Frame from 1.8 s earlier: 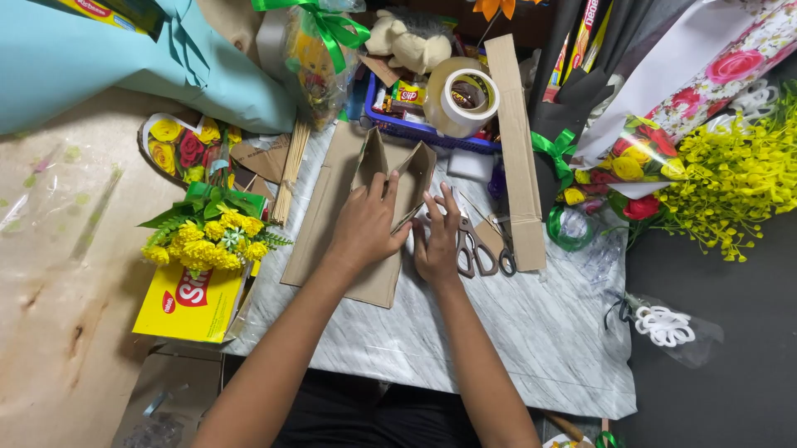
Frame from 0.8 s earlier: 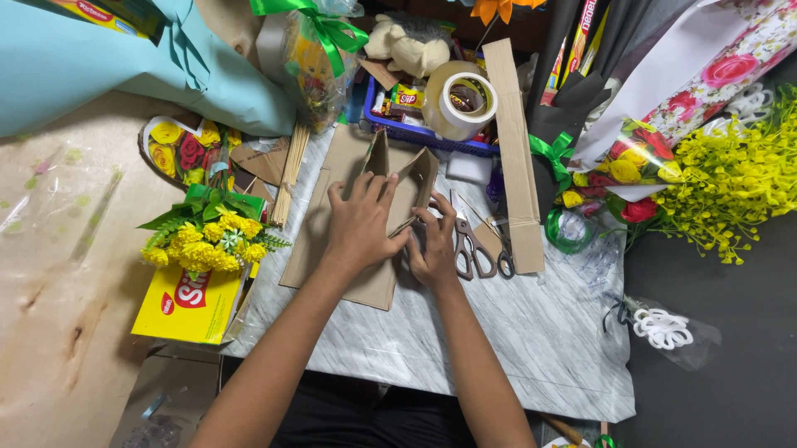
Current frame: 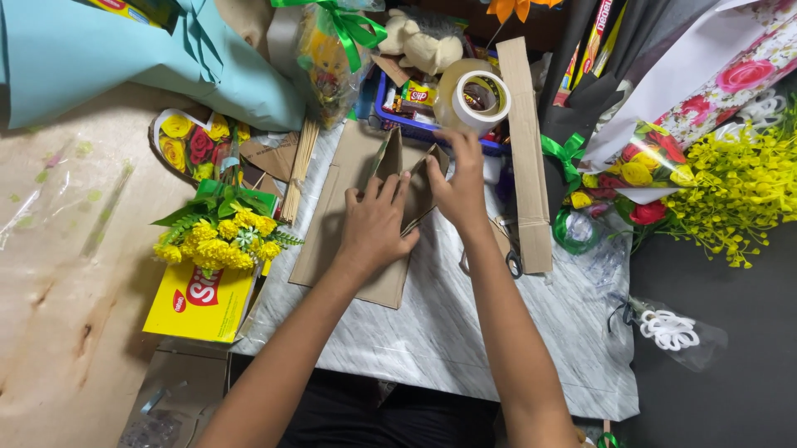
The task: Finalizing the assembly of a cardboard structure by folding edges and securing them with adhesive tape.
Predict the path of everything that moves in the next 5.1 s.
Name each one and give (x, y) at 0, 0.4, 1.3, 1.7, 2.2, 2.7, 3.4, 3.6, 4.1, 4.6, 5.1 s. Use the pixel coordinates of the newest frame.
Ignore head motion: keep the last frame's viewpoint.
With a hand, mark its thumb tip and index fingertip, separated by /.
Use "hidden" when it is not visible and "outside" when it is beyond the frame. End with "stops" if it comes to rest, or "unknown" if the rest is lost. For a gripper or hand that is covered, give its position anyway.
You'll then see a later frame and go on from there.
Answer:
heart-shaped folded cardboard frame: (408, 182) (405, 185) (392, 179) (392, 179) (393, 177) (397, 177) (403, 179) (405, 180) (403, 181) (407, 180) (403, 175)
left hand: (416, 231)/(406, 177) (417, 231)/(398, 202) (415, 232)/(397, 208) (418, 231)/(406, 199) (418, 231)/(401, 211) (416, 231)/(405, 196) (414, 229)/(408, 182) (413, 233)/(409, 182) (421, 231)/(409, 177) (383, 205)/(405, 168) (378, 211)/(367, 184)
right hand: (428, 157)/(433, 132) (391, 141)/(384, 130) (386, 145)/(373, 136) (387, 143)/(375, 137) (390, 143)/(376, 143) (387, 140)/(370, 118) (435, 212)/(456, 181) (420, 220)/(430, 182) (416, 247)/(413, 211) (378, 252)/(415, 219) (383, 244)/(423, 227)

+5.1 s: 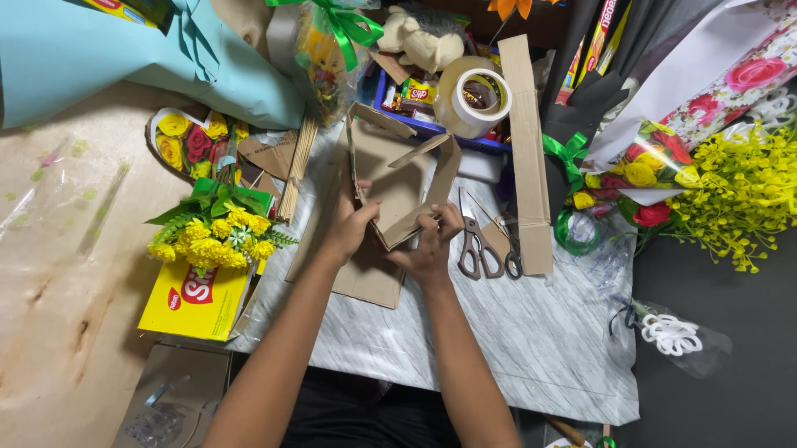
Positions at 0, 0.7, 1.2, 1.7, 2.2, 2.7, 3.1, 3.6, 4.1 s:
left hand: (375, 211)/(365, 183) (367, 206)/(344, 180) (375, 215)/(369, 193) (375, 218)/(366, 189) (374, 212)/(380, 204) (373, 213)/(361, 184) (396, 233)/(354, 179) (396, 232)/(364, 184) (390, 226)/(354, 180)
right hand: (380, 244)/(421, 227) (409, 240)/(440, 191) (414, 225)/(435, 193) (415, 235)/(407, 211) (420, 233)/(411, 207) (409, 232)/(407, 208) (428, 225)/(422, 207) (435, 227)/(424, 208) (416, 230)/(430, 199)

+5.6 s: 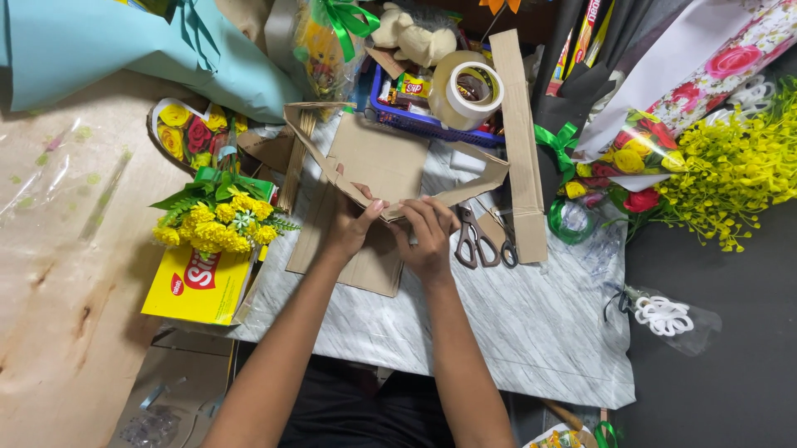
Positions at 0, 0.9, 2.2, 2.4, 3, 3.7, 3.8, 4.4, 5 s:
left hand: (386, 198)/(372, 195) (388, 199)/(370, 193) (388, 214)/(376, 184) (383, 208)/(378, 195) (380, 215)/(378, 180) (390, 199)/(386, 196) (393, 199)/(390, 198) (379, 206)/(374, 180) (401, 229)/(384, 204)
right hand: (388, 219)/(398, 210) (446, 216)/(433, 212) (429, 214)/(460, 180) (431, 217)/(453, 182) (422, 217)/(424, 198) (448, 203)/(420, 190) (448, 203)/(421, 191) (414, 222)/(425, 191) (414, 222)/(418, 184)

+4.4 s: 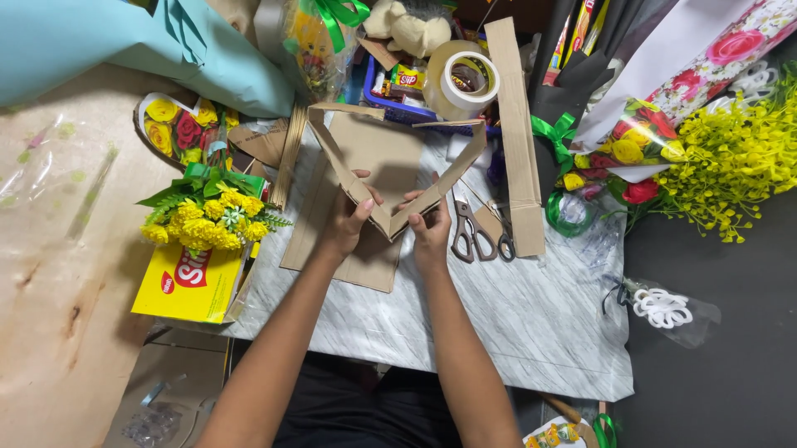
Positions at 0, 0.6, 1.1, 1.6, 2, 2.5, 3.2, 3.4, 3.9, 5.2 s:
heart-shaped folded cardboard frame: (395, 167) (398, 158) (409, 153) (421, 153) (361, 138) (389, 139) (394, 145) (389, 146) (408, 149) (386, 139)
left hand: (372, 200)/(368, 174) (395, 223)/(379, 198) (408, 230)/(359, 158) (417, 233)/(372, 159) (374, 206)/(349, 162) (377, 210)/(364, 165) (373, 212)/(367, 167) (373, 214)/(367, 166) (385, 221)/(377, 165) (362, 202)/(366, 169)
right hand: (407, 216)/(419, 184) (407, 216)/(412, 177) (412, 204)/(409, 207) (424, 209)/(414, 223) (420, 206)/(401, 203) (393, 212)/(399, 187) (358, 231)/(403, 162) (361, 231)/(394, 165) (426, 183)/(447, 150) (463, 109)/(463, 94)

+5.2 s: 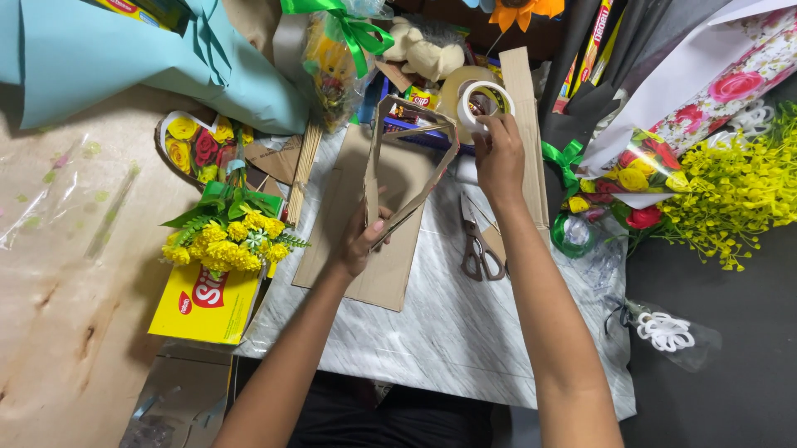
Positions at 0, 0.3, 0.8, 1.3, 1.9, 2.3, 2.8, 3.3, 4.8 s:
heart-shaped folded cardboard frame: (403, 162) (406, 163) (402, 166) (411, 166) (437, 176) (430, 174) (422, 167) (426, 167) (428, 179)
thin white tape roll: (487, 107) (499, 120) (462, 207) (454, 212) (462, 215) stops
left hand: (379, 223)/(381, 189) (377, 222)/(386, 190) (365, 211)/(404, 221) (381, 219)/(379, 185) (426, 252)/(391, 193) (417, 251)/(391, 201) (421, 251)/(398, 200) (413, 243)/(394, 189) (404, 242)/(416, 216)
right hand: (478, 134)/(479, 121) (479, 148)/(484, 140) (451, 231)/(451, 224) (439, 233)/(441, 225) (428, 231)/(421, 241) (426, 228)/(418, 243) (426, 226)/(418, 248) (428, 217)/(422, 227) (413, 238)/(429, 215)

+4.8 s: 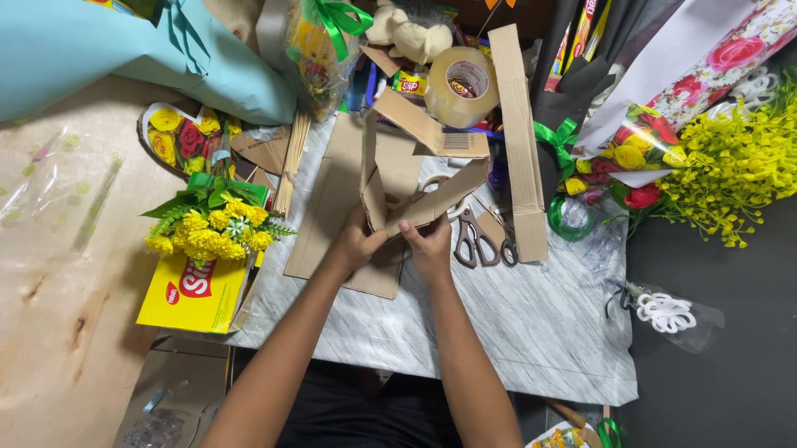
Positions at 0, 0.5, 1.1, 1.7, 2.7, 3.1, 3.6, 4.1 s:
heart-shaped folded cardboard frame: (415, 164) (421, 161) (434, 163) (422, 164) (423, 165) (430, 168) (421, 172) (408, 182)
left hand: (391, 229)/(403, 202) (397, 216)/(402, 207) (406, 235)/(384, 175) (401, 232)/(372, 177) (386, 218)/(379, 184) (404, 232)/(393, 189) (389, 218)/(387, 195) (382, 218)/(365, 185)
right hand: (402, 225)/(419, 202) (405, 227)/(413, 202) (421, 215)/(415, 200) (423, 221)/(433, 199) (414, 222)/(416, 196) (414, 224)/(414, 204) (417, 223)/(453, 194) (388, 222)/(464, 196)

